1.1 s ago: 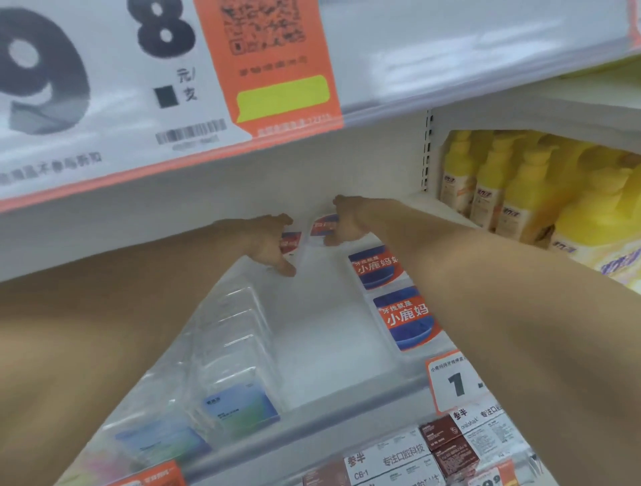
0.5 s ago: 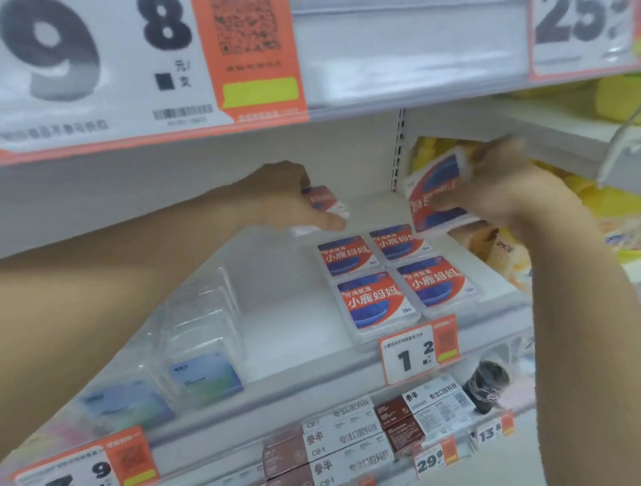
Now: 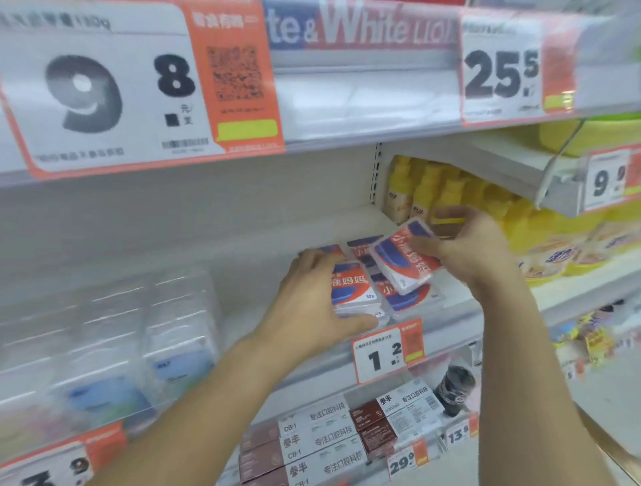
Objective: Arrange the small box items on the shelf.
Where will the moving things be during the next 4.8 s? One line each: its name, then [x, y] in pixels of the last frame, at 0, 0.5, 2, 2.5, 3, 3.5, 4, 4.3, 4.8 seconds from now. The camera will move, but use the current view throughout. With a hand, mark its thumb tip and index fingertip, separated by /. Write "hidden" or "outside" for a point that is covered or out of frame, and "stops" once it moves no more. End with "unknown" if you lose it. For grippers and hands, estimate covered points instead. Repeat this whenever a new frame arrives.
red and blue dental floss box: [406, 256] [409, 270] [403, 279] stops
left hand: [378, 323]/[353, 257] [373, 326]/[350, 259] [350, 275]/[327, 258] [352, 277]/[323, 259] [378, 324]/[331, 272] [375, 322]/[325, 266] [365, 333]/[328, 270] [141, 361]/[132, 331] [114, 270]/[125, 260]
right hand: [407, 240]/[427, 217] [411, 255]/[419, 245] [388, 249]/[386, 247] [390, 245]/[395, 240] [398, 254]/[409, 246] [410, 321]/[413, 287] [386, 283]/[400, 229] [173, 259]/[192, 244] [158, 281]/[176, 278]

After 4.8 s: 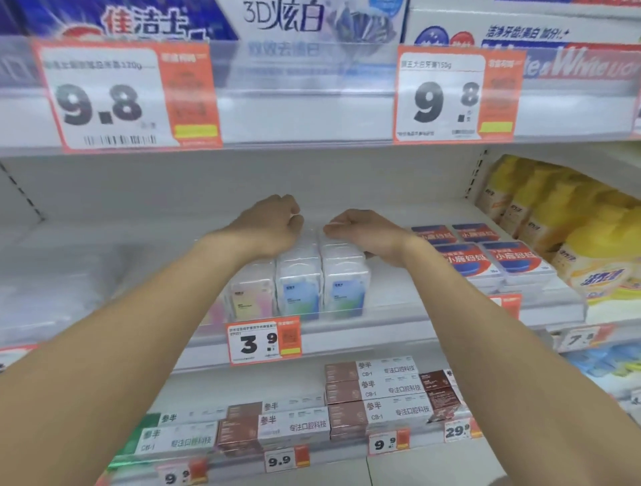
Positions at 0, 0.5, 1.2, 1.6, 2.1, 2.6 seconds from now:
left hand: [299, 214]/[297, 210] [300, 209]/[289, 232] [262, 216]/[247, 244] [265, 209]/[247, 239] [219, 231]/[211, 225] [219, 230]/[207, 220]
right hand: [324, 227]/[328, 229] [321, 212]/[327, 221] [286, 215]/[305, 222] [305, 193]/[313, 205] [324, 219]/[327, 231] [326, 213]/[325, 215]

